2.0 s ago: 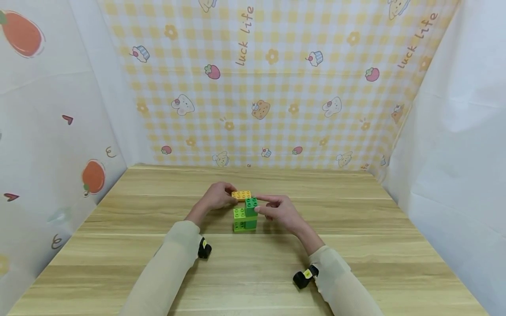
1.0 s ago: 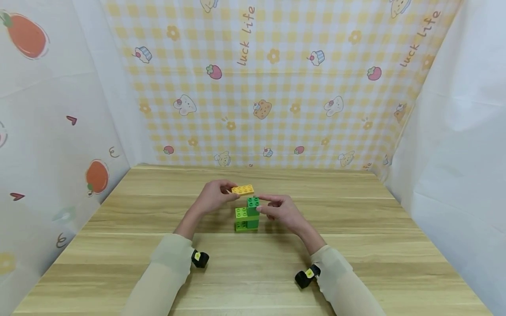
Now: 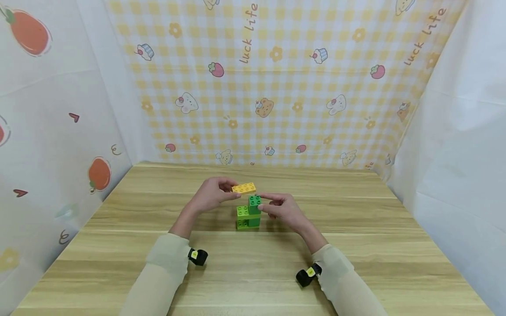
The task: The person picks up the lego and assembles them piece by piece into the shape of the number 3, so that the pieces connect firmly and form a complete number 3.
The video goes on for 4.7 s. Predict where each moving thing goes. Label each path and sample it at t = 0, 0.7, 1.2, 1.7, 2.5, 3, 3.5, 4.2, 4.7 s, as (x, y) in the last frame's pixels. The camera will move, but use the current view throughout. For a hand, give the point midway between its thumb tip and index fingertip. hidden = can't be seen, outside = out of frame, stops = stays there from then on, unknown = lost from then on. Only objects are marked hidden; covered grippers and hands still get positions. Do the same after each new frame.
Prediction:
yellow flat lego plate: (244, 188) (246, 189) (248, 193) (249, 195) stops
left hand: (236, 192) (238, 193) (239, 196) stops

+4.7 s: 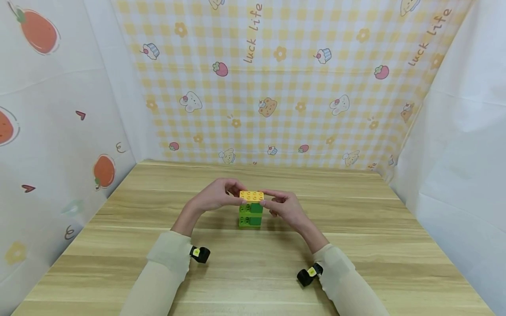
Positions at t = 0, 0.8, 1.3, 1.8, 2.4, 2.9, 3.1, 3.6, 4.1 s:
left hand: (243, 199) (243, 200) (243, 201) (241, 210) (240, 213) (240, 213) (240, 213) (240, 209) (239, 204)
right hand: (257, 198) (258, 198) (258, 198) (258, 199) (258, 201) (256, 210) (256, 210) (255, 207) (255, 204)

